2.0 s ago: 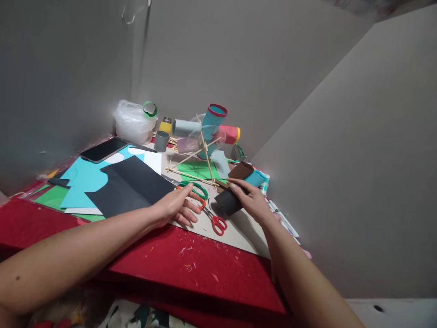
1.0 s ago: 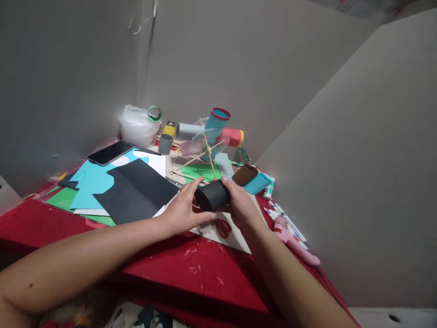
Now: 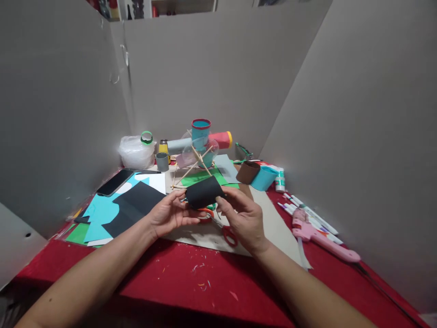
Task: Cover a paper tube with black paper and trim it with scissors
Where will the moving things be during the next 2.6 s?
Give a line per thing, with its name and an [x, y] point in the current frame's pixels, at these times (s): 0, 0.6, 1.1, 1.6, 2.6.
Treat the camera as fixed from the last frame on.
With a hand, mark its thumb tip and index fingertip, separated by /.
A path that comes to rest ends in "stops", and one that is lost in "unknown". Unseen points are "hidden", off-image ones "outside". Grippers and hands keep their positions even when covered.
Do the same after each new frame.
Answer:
black paper tube: [204, 192] [191, 213] [191, 217] [199, 221] [205, 221]
right hand: [217, 197]/[215, 191] [205, 235]/[198, 225] [210, 225]/[213, 204] [218, 222]/[204, 206] [219, 210]/[204, 201]

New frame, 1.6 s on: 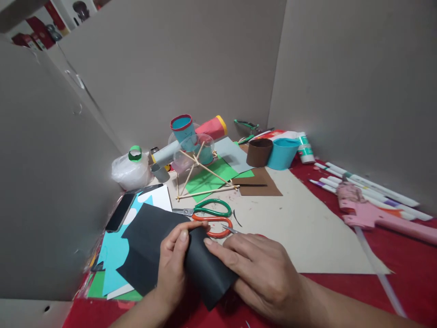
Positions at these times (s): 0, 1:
black paper tube: [207, 267] [216, 263]
right hand: [232, 261]/[207, 246] [229, 243]/[208, 232]

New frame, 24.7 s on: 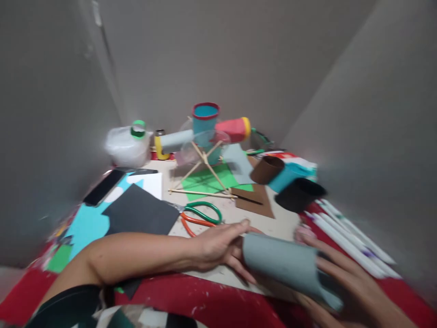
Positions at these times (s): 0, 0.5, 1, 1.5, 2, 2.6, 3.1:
gray paper tube: [288, 266] [276, 260] [278, 245] [283, 246] [291, 238] [266, 229] [268, 232]
left hand: [251, 223]/[267, 244] [261, 242]/[253, 233] [264, 249]/[253, 216] [268, 264]/[261, 218] [257, 246]/[253, 226] [246, 209]/[248, 219] [251, 210]/[243, 217]

